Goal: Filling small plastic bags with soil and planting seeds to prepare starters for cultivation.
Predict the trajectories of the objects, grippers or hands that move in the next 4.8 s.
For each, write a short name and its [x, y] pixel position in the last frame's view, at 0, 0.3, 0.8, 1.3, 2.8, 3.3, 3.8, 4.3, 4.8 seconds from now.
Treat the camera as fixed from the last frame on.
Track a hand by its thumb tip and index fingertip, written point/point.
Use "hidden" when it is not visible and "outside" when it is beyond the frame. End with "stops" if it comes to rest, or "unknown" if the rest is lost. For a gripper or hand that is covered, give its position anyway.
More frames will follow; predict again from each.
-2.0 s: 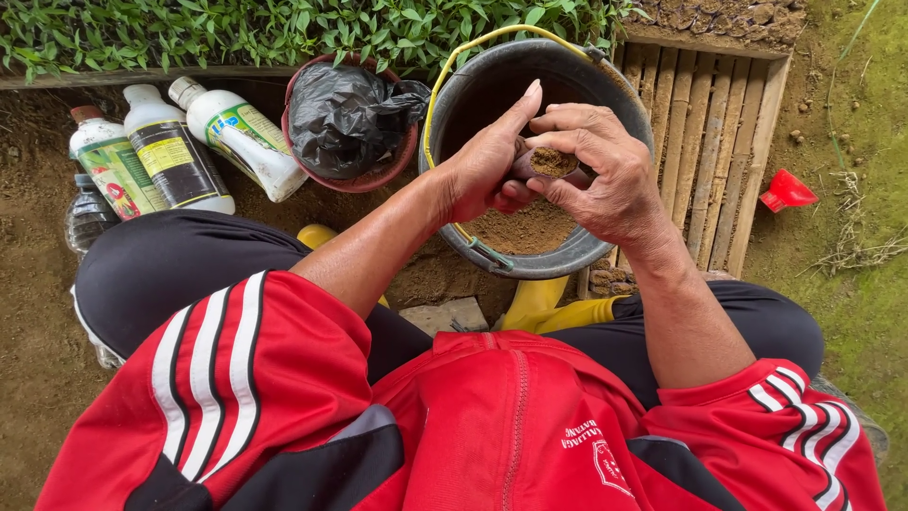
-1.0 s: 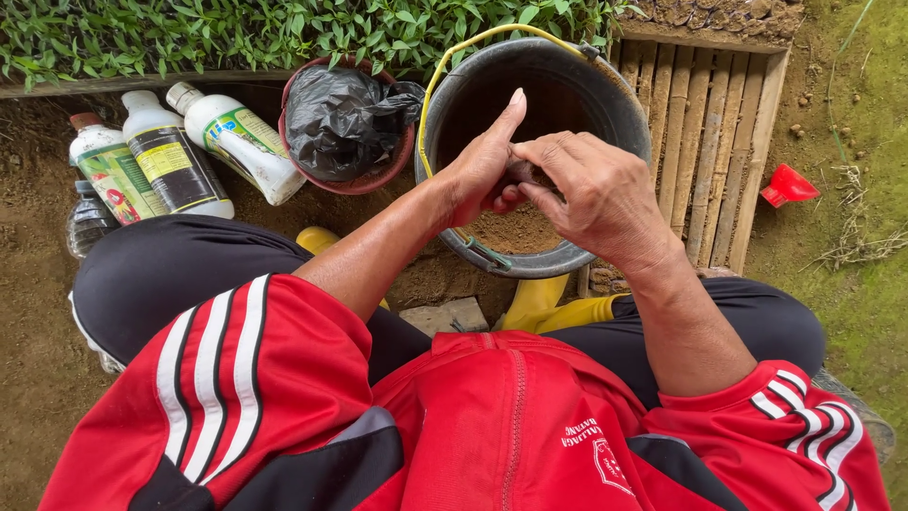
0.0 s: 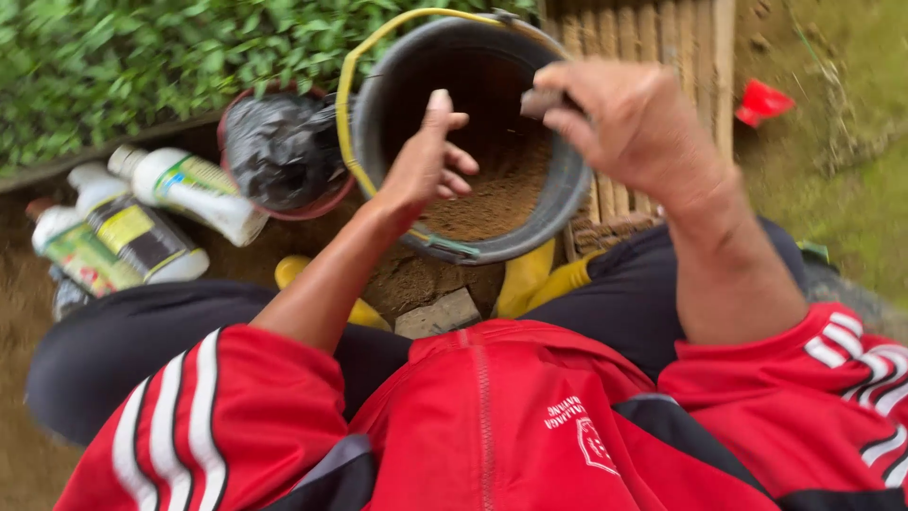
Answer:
small soil-filled plastic bag: [543, 102] [635, 158] [712, 205] [659, 211] [666, 213] hidden hidden hidden hidden
left hand: [435, 95]/[469, 116] [456, 111]/[467, 118] [481, 134]/[477, 125] [477, 142]/[473, 131] [481, 143]/[477, 135] [458, 197]/[476, 128] [453, 143]/[477, 84] [306, 70]/[299, 84] [311, 135]/[300, 126]

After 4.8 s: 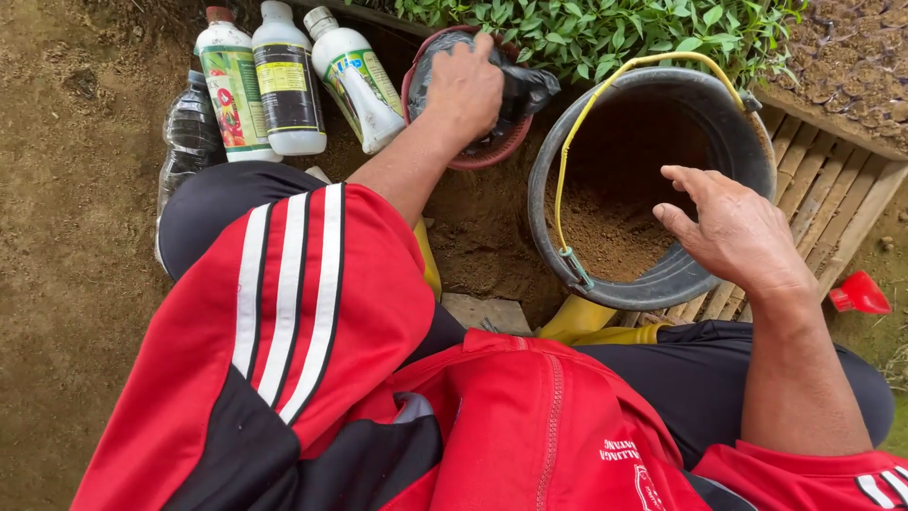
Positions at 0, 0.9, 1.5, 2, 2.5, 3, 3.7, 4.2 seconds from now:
small clear plastic bag: hidden hidden [537, 44] [672, 192] [647, 208] [619, 197] [611, 193] hidden
left hand: [487, 98]/[481, 84] [477, 73]/[480, 100] [527, 30]/[521, 48] [672, 169]/[664, 182] [646, 192]/[629, 201] [615, 175]/[606, 184] [595, 176]/[588, 181] [625, 143]/[611, 152]
right hand: [660, 209]/[667, 171] [689, 257]/[699, 210] [690, 257]/[701, 209] [673, 214]/[709, 164] [655, 252]/[660, 247] [640, 234]/[627, 226] [650, 198]/[645, 167] [660, 201]/[656, 181]

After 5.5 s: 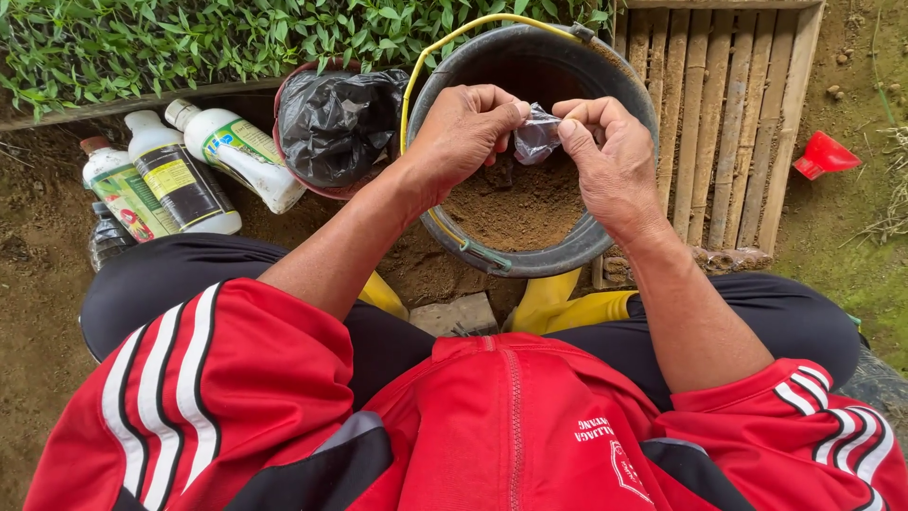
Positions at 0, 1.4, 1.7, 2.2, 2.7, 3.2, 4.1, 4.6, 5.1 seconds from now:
small clear plastic bag: [536, 136] [541, 119] [542, 115] [540, 117] [538, 119] [534, 113] [520, 87] stops
left hand: [528, 108]/[522, 127] [527, 107]/[522, 121] [530, 104]/[527, 123] [515, 75]/[540, 111] [514, 71]/[545, 111] [518, 65]/[542, 106] [527, 137]/[517, 85] [521, 143]/[510, 89] [521, 142]/[512, 86]
right hand: [564, 125]/[563, 128] [596, 98]/[549, 115] [553, 120]/[544, 123] [555, 123]/[551, 138] [556, 123]/[547, 133] [570, 112]/[562, 108] [513, 218]/[534, 199] [577, 197]/[552, 192] [521, 200]/[545, 190]

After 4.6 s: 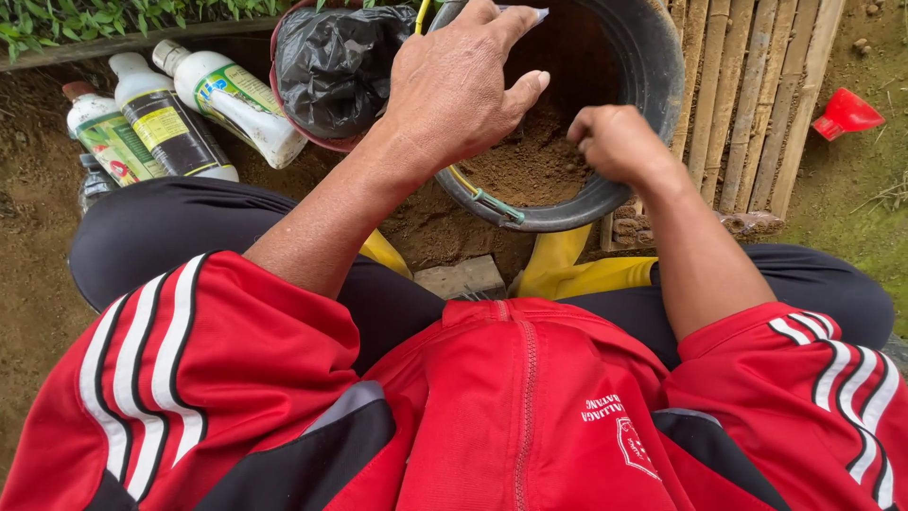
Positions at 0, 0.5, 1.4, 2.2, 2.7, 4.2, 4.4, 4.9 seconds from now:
small clear plastic bag: [539, 14] [541, 14] hidden [531, 16] [534, 35] [548, 93] [549, 92] [529, 138]
left hand: [545, 76]/[534, 16] [544, 76]/[537, 13] [535, 70]/[523, 25] [533, 76]/[528, 13] [539, 94]/[535, 35] [544, 136]/[557, 132] [544, 131]/[557, 124] [519, 171]/[516, 170]
right hand: [594, 149]/[567, 145] [534, 155]/[560, 144] [574, 99]/[598, 115] [540, 165]/[556, 153] [535, 188]/[552, 164] [688, 12]/[644, 57] [685, 16]/[644, 52] [617, 81]/[604, 64]

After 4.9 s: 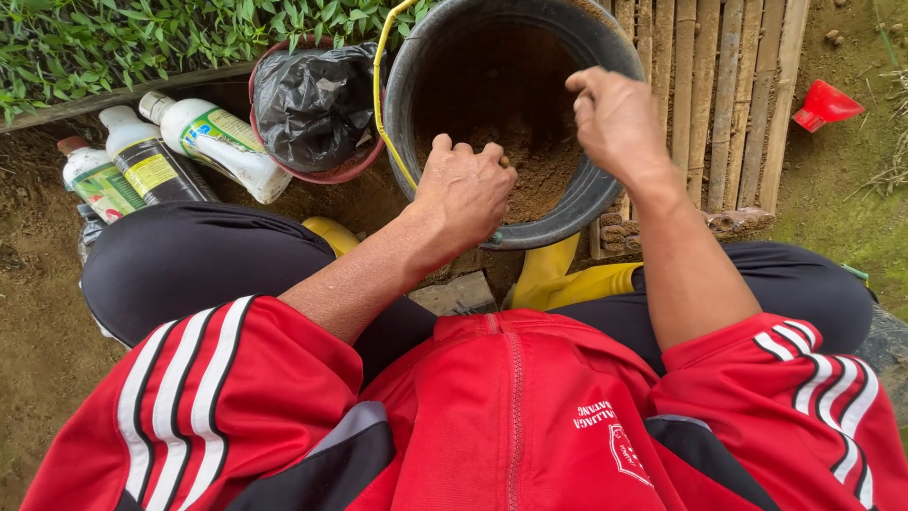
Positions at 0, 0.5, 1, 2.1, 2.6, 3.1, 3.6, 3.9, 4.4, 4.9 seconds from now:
small clear plastic bag: [502, 160] [489, 143] [473, 74] [469, 67] [456, 59] [440, 56] [447, 51] [451, 51] [453, 48] hidden
left hand: [495, 193]/[493, 191] [484, 183]/[478, 181] [493, 132]/[485, 102] [491, 132]/[481, 88] [478, 122]/[469, 77] [467, 122]/[451, 75] [472, 117]/[457, 75] [476, 117]/[464, 72] [477, 111]/[463, 73] [478, 115]/[473, 73]
right hand: [581, 100]/[568, 84] [561, 123]/[561, 113] [544, 112]/[555, 114] [508, 143]/[520, 127] [524, 96]/[539, 104] [508, 79]/[504, 74] [505, 70]/[527, 85] [503, 67]/[523, 91] [509, 71]/[499, 73] [512, 78]/[506, 57]

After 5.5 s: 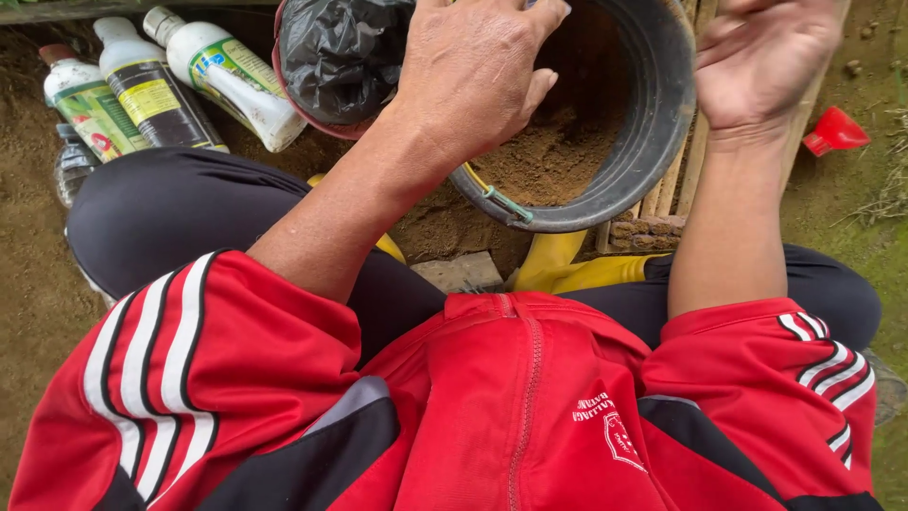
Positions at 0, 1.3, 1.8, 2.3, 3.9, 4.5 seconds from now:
right hand: outside [601, 53]/[592, 58] [594, 73]/[589, 77] [568, 97]/[576, 71] [570, 155]/[571, 131] [579, 119]/[593, 125]

